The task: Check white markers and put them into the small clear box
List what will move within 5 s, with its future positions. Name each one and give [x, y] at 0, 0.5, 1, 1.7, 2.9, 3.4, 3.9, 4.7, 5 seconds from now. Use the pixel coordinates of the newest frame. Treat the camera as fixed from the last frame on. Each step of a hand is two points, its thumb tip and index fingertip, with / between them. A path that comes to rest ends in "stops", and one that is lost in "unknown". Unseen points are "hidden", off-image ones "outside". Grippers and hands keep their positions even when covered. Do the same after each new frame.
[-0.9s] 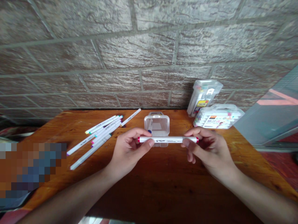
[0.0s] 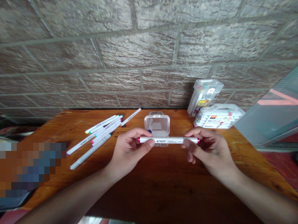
left hand: [155, 140]/[152, 139] [155, 140]/[152, 138] [154, 139]/[151, 138] [154, 139]/[152, 137] [154, 138]/[152, 136] [148, 134]/[151, 133] [147, 133]/[151, 132] [153, 136]/[152, 135] [152, 136]/[152, 135]
right hand: [179, 145]/[185, 140] [176, 149]/[185, 139] [182, 140]/[185, 139] [180, 144]/[185, 139] [182, 142]/[186, 138] [188, 135]/[186, 135] [189, 134]/[186, 134] [184, 139]/[186, 137] [184, 138]/[186, 137]

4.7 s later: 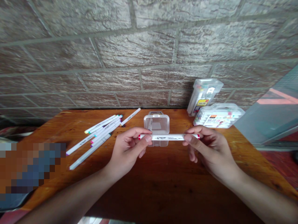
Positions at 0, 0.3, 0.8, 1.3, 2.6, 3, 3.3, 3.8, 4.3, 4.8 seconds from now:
white marker with red ends: [169, 138] [169, 138] [168, 137] [167, 138] [167, 134] [166, 132] stops
left hand: [152, 136]/[152, 135] [152, 136]/[152, 135] [154, 140]/[152, 134] [153, 139]/[150, 135] [144, 131]/[149, 129] [140, 130]/[146, 128] [139, 130]/[145, 128] [139, 129]/[146, 127] [137, 130]/[145, 127] [136, 129]/[144, 128]
right hand: [184, 139]/[186, 136] [184, 138]/[185, 136] [181, 140]/[184, 135] [180, 141]/[184, 136] [188, 132]/[187, 132] [193, 128]/[188, 130] [193, 129]/[186, 126] [194, 129]/[187, 127] [196, 130]/[188, 128] [196, 129]/[194, 135]

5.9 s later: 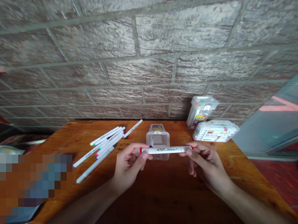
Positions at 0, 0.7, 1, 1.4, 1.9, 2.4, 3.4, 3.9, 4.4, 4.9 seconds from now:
white marker with red ends: [166, 150] [167, 152] [168, 154] [166, 151] [167, 155] [167, 154] [165, 160] [175, 166] [180, 164] [185, 172]
left hand: [146, 153]/[148, 148] [149, 154]/[150, 151] [148, 154]/[149, 151] [147, 151]/[148, 148] [152, 157]/[150, 155] [150, 156]/[149, 154] [156, 165]/[157, 158] [174, 175]/[177, 164] [186, 172]/[187, 163] [190, 179]/[193, 169]
right hand: [186, 149]/[183, 148] [182, 154]/[180, 150] [181, 157]/[179, 151] [181, 155]/[178, 148] [178, 159]/[180, 154] [179, 159]/[179, 152] [177, 164]/[176, 159] [175, 167]/[175, 163] [177, 163]/[177, 160] [177, 165]/[177, 162]

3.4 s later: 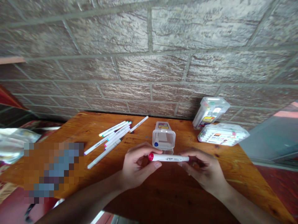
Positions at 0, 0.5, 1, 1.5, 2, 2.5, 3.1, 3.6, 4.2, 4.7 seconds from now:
white marker with red ends: [170, 158] [179, 164] [184, 163] [189, 171] [184, 162] [181, 138] [163, 135] [166, 135] [179, 115] [166, 139]
left hand: [162, 162]/[163, 155] [180, 173]/[183, 163] [191, 171]/[193, 163] [195, 178]/[198, 169] [188, 167]/[194, 162] [160, 137]/[167, 135] [164, 133]/[162, 135] [165, 135]/[163, 135] [152, 121]/[152, 112] [162, 147]/[163, 137]
right hand: [181, 162]/[180, 158] [179, 165]/[179, 161] [181, 161]/[181, 159] [181, 163]/[181, 160] [182, 162]/[181, 159] [187, 143]/[189, 137] [160, 142]/[159, 136] [164, 143]/[161, 136] [194, 122]/[196, 116] [165, 139]/[165, 138]

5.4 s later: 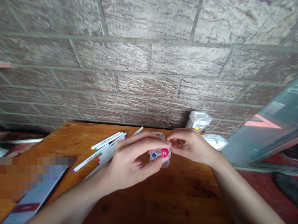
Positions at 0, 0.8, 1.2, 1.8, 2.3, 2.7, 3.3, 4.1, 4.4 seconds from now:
white marker with red ends: [166, 151] [172, 151] [172, 152] [168, 154] [169, 160] [181, 136] [165, 144] [173, 144] [176, 145]
left hand: [162, 153]/[171, 147] [169, 151]/[166, 153] [170, 153]/[164, 153] [163, 147]/[161, 150] [163, 145]/[159, 152] [162, 144]/[161, 138] [164, 157]/[161, 146] [157, 142]/[158, 138] [159, 142]/[161, 138]
right hand: [166, 147]/[166, 145] [174, 161]/[178, 155] [178, 159]/[169, 153] [186, 159]/[171, 150] [176, 173]/[172, 159] [194, 142]/[194, 134] [170, 144]/[167, 141] [186, 158]/[187, 148] [188, 157]/[191, 147]

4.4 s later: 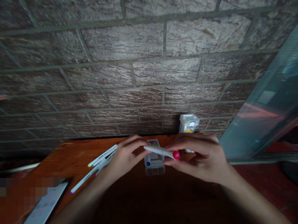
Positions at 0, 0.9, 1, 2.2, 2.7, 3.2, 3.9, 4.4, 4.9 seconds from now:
white marker with red ends: [161, 151] [163, 137] [164, 138] [167, 150] [158, 160] [155, 161] [153, 160] [152, 158] hidden
left hand: [149, 150]/[150, 146] [150, 151]/[150, 146] [151, 151]/[150, 146] [152, 156]/[152, 152] [144, 143]/[146, 141] [143, 143]/[145, 137] [146, 145]/[147, 139] [145, 146]/[149, 141] [147, 150]/[151, 152]
right hand: [166, 162]/[168, 152] [173, 131]/[172, 129] [173, 132]/[172, 130] [186, 154]/[179, 149] [173, 159]/[169, 165] [161, 163]/[159, 167] [154, 168]/[155, 167] [158, 165]/[155, 165] [158, 164]/[154, 165]

